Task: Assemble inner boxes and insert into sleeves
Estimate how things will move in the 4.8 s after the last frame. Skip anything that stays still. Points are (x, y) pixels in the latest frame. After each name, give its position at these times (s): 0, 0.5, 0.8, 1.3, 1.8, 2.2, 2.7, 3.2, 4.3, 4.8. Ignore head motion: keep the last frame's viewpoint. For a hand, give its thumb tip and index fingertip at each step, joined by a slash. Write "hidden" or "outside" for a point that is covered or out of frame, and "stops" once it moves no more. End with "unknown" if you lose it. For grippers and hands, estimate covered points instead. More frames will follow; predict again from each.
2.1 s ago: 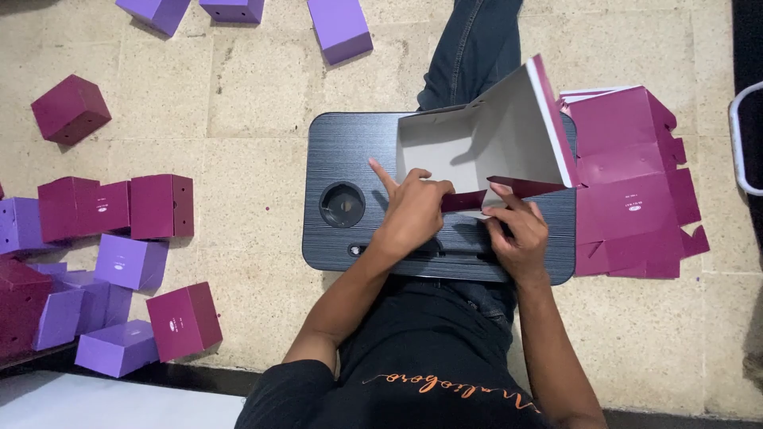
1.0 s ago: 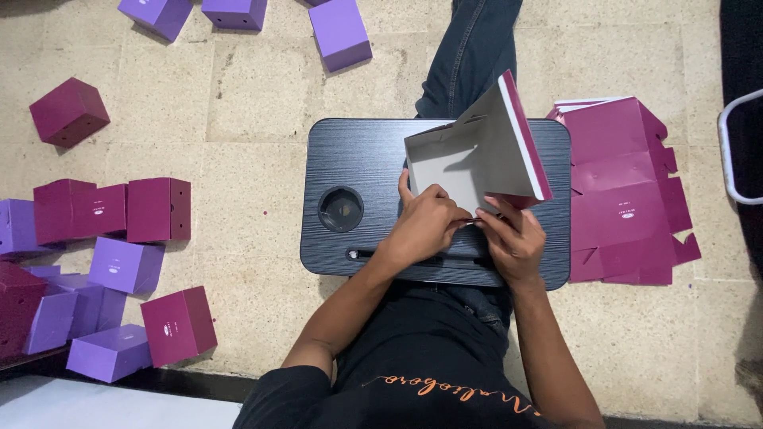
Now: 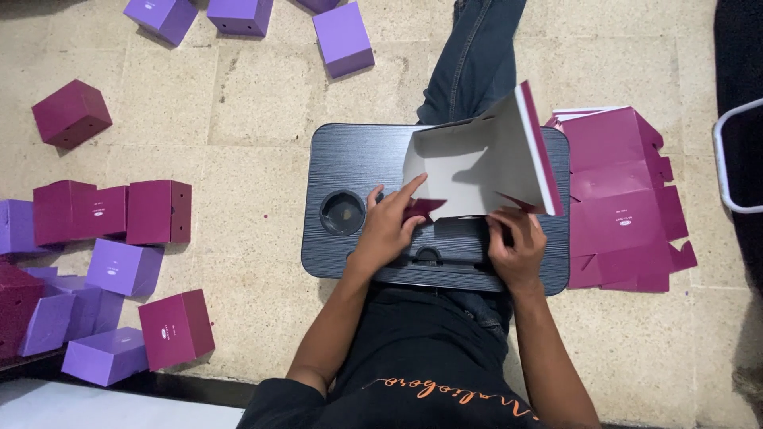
magenta cardboard box: (477, 170) (480, 163) (471, 174) (464, 180) (459, 183) (460, 183) (443, 178) (438, 187) (444, 191) (444, 196)
left hand: (423, 221)/(425, 175) (429, 220)/(433, 222) (436, 226)/(423, 222) (440, 233)/(439, 220) (443, 237)/(450, 229) (444, 240)/(453, 229) (447, 244)/(454, 236) (466, 262)/(476, 256) (472, 272)/(486, 267) (470, 276)/(485, 275)
right hand: (489, 216)/(489, 215) (489, 216)/(489, 216) (473, 230)/(473, 229) (465, 236)/(463, 234) (460, 239)/(457, 236) (460, 240)/(458, 236) (456, 232)/(461, 231) (483, 218)/(481, 215) (489, 206)/(511, 173) (493, 202)/(505, 169)

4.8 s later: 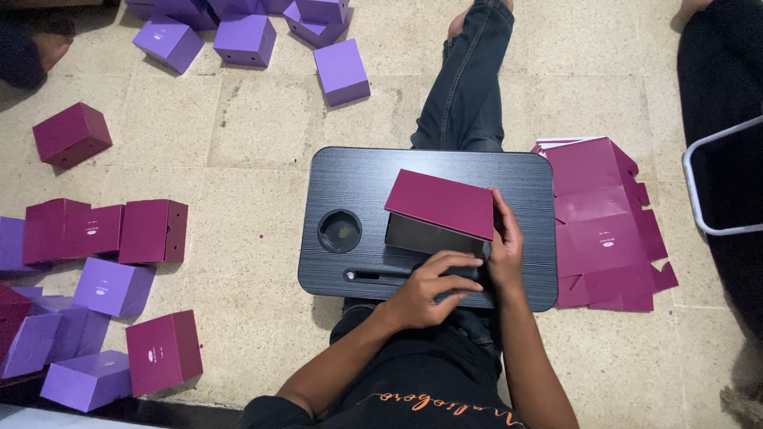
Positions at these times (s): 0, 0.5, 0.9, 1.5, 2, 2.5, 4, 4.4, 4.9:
magenta cardboard box: (440, 214) (440, 215) (438, 211) (443, 224) (446, 212) (449, 168) stops
left hand: (467, 289)/(481, 288) (393, 232)/(396, 225) (390, 200)/(391, 184) (397, 196)/(397, 189) (413, 189)/(402, 152) (411, 149)/(408, 111) (394, 149)/(409, 122) (394, 149)/(408, 123) (400, 160)/(409, 123)
right hand: (486, 221)/(496, 190) (483, 222)/(497, 192) (473, 233)/(496, 196) (468, 234)/(494, 194) (483, 201)/(495, 165) (488, 158)/(494, 126) (511, 163)/(494, 131) (511, 162)/(496, 131) (503, 168)/(501, 130)

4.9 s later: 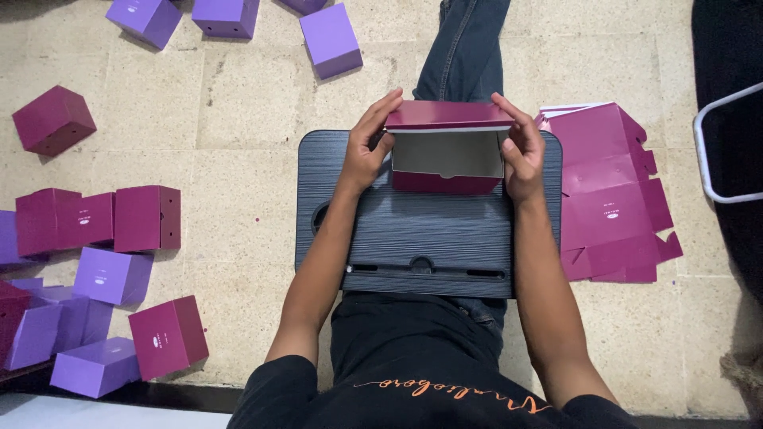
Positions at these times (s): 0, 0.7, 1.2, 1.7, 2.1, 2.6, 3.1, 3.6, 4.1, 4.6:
magenta cardboard box: (447, 145) (450, 122) stops
left hand: (394, 138)/(402, 96) (397, 123)/(403, 95) (401, 152)/(407, 110) (398, 139)/(391, 145) (400, 139)/(392, 154) (402, 151)/(415, 141) (398, 143)/(414, 135) (420, 151)/(434, 132) (426, 135)/(446, 124) (414, 161)/(453, 135)
right hand: (505, 142)/(503, 99) (495, 138)/(504, 98) (503, 158)/(498, 108) (501, 152)/(504, 120) (507, 149)/(505, 149) (506, 146)/(503, 150) (496, 149)/(491, 141) (485, 150)/(487, 145) (464, 157)/(481, 145) (465, 160)/(480, 146)

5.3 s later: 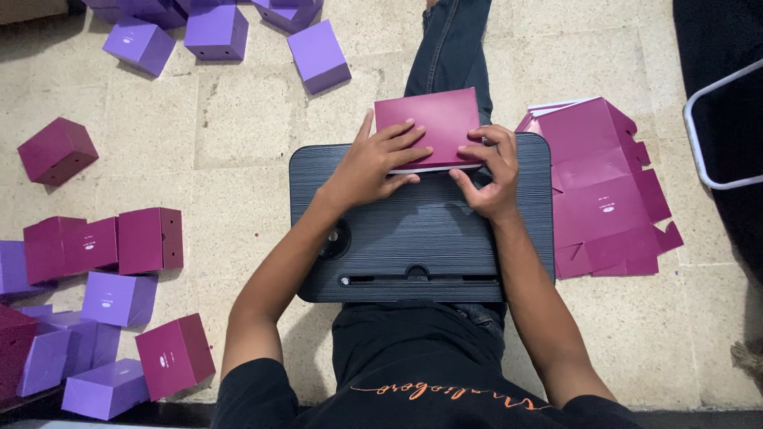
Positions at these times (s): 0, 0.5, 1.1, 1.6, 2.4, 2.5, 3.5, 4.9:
magenta cardboard box: (428, 131) (425, 134) (426, 138) (428, 139) (425, 134) (424, 134) (415, 154) (191, 255)
left hand: (417, 182)/(430, 153) (418, 176)/(428, 160) (427, 180)/(431, 167) (425, 179)/(431, 167) (393, 159)/(366, 112) (393, 160)/(366, 114) (404, 227)/(372, 120) (223, 258)/(191, 301)
right hand: (448, 168)/(460, 150) (450, 167)/(457, 157) (468, 156)/(481, 127) (468, 154)/(489, 109) (460, 163)/(486, 111) (462, 162)/(487, 111) (484, 155)/(476, 108) (462, 152)/(443, 141)

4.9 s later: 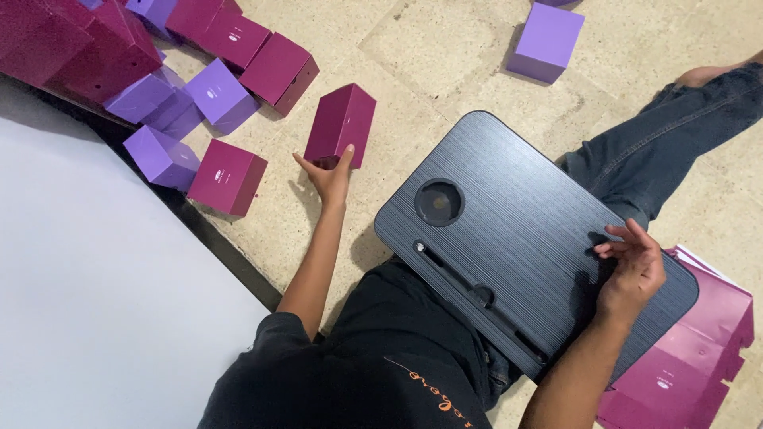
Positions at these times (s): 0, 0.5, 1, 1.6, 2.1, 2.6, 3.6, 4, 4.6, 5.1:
magenta cardboard box: (341, 126) (260, 59) (277, 96) stops
flat magenta box blank: (682, 352) (682, 352) (682, 352) (682, 352) (682, 352) (682, 352) (682, 352) (673, 368) (677, 366) (667, 361)
left hand: (350, 147)/(293, 155) (303, 73)/(222, 92) (483, 166)/(452, 110) (497, 171)/(487, 131) (493, 168)/(484, 129) (493, 174)/(485, 131) stops
right hand: (651, 252)/(628, 222) (647, 249)/(624, 221) (658, 253)/(635, 224) (651, 234)/(633, 217) (647, 228)/(629, 210) (646, 227)/(623, 215) (591, 367)/(617, 364) (582, 364)/(614, 353) (621, 339)/(620, 354) (624, 352)/(635, 350)

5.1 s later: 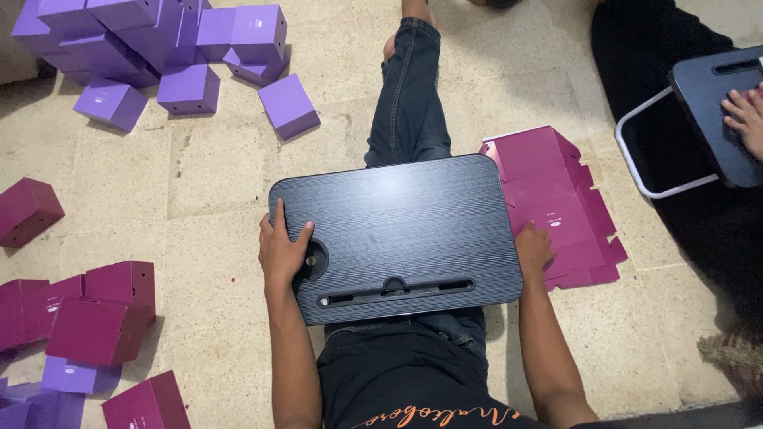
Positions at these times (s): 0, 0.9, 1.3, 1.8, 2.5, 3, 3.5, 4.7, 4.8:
flat magenta box blank: (547, 210) (554, 209) (548, 210) (544, 210) (565, 198) (570, 204) (573, 205) (559, 213) (559, 213)
right hand: (524, 231)/(529, 221) (508, 235)/(532, 220) (499, 229)/(517, 222) (505, 244)/(504, 240) (568, 224)/(572, 229) (533, 233)/(565, 216) (519, 241)/(572, 214) (505, 243)/(544, 200) (506, 241)/(542, 200)

